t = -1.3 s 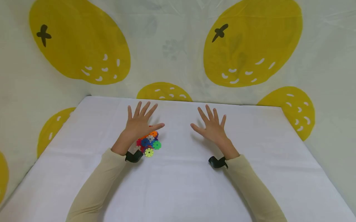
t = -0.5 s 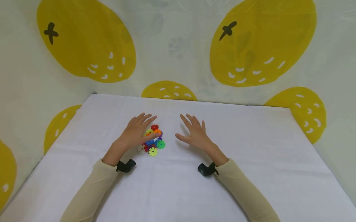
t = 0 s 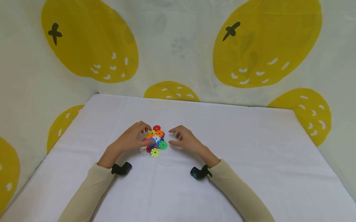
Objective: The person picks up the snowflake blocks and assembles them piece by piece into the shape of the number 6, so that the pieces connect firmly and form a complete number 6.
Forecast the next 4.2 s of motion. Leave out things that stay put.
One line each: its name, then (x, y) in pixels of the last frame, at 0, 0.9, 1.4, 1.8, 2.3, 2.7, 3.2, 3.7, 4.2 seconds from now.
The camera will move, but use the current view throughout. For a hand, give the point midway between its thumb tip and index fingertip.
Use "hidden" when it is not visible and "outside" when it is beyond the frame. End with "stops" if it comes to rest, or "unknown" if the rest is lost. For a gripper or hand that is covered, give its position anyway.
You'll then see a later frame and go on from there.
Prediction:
green snowflake block: (163, 146) (163, 145) (163, 140) (163, 137) (163, 139) (163, 141) (163, 140) (162, 139) (161, 138)
blue snowflake block: (152, 142) (152, 142) (153, 140) (155, 139) (157, 140) (158, 141) (158, 140) (159, 139) (160, 143)
right hand: (172, 138) (168, 144) (168, 137) (168, 136) (167, 138) (168, 139) (167, 138) (167, 136) (166, 133)

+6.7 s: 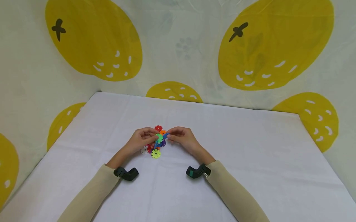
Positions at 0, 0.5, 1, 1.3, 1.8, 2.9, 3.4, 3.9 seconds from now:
orange snowflake block: (162, 133) (162, 133) (162, 133) (162, 133) (162, 133) (165, 133) (168, 128) (166, 131)
right hand: (170, 135) (170, 136) (169, 137) (169, 138) (169, 135) (170, 131) (174, 126) (172, 129)

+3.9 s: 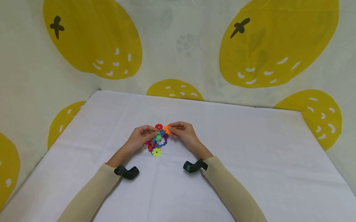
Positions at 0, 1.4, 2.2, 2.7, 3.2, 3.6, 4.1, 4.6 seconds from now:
green snowflake block: (158, 137) (155, 147) (156, 147) (154, 148) (154, 146) (153, 147) (154, 148) (150, 145)
blue snowflake block: (155, 142) (157, 155) (158, 155) (157, 155) (156, 154) (156, 155) (158, 154) (154, 152)
blue snowflake block: (162, 133) (159, 142) (158, 141) (157, 141) (156, 140) (156, 141) (156, 141) (152, 138)
orange snowflake block: (167, 129) (161, 136) (160, 134) (159, 133) (159, 133) (159, 134) (159, 135) (155, 133)
white snowflake block: (161, 141) hidden hidden (166, 132) (165, 130) (165, 130) (163, 131) (158, 127)
right hand: (172, 127) (166, 132) (165, 140) (169, 131) (171, 129) (169, 131) (169, 131) (162, 143)

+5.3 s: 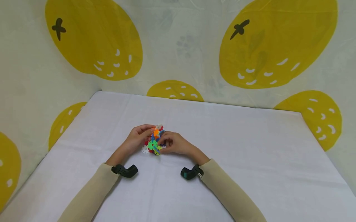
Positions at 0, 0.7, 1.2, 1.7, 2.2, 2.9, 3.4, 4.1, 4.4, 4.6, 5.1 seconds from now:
green snowflake block: (152, 145) (151, 146) (151, 147) (151, 148) (152, 149) (153, 152) (155, 160) stops
blue snowflake block: (156, 151) (155, 153) (155, 154) (154, 156) (155, 157) (158, 159) (161, 165) stops
blue snowflake block: (154, 138) (153, 140) (153, 140) (154, 142) (154, 143) (154, 146) (154, 153) stops
orange snowflake block: (157, 133) (156, 133) (157, 135) (158, 137) (158, 137) (155, 139) (153, 146) stops
white snowflake block: (160, 127) (160, 128) (161, 130) (162, 132) (162, 133) (159, 135) (156, 140) stops
yellow snowflake block: (159, 150) (166, 132) (168, 128) (167, 129) (167, 129) (163, 130) (160, 135) stops
right hand: (161, 149) (170, 130) (173, 126) (171, 127) (171, 127) (170, 129) (168, 131) (168, 135) (170, 133) stops

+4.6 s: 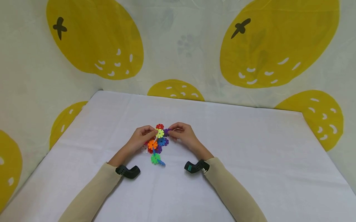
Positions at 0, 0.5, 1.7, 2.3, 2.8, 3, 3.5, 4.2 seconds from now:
blue snowflake block: (162, 142) (162, 142) (162, 142) (163, 141) (165, 135) (165, 133) stops
right hand: (172, 131) (171, 132) (168, 134) (165, 141) (169, 134) (170, 132) (173, 128) (171, 129)

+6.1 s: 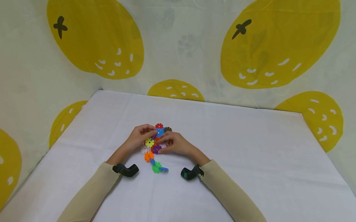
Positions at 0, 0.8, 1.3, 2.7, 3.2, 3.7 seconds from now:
blue snowflake block: (165, 170) (166, 169) (165, 169) (166, 170) (170, 168) (172, 168)
purple snowflake block: (157, 149) (162, 136) (165, 132) stops
right hand: (161, 149) (167, 136) (171, 131) (169, 134) (168, 133) (169, 137)

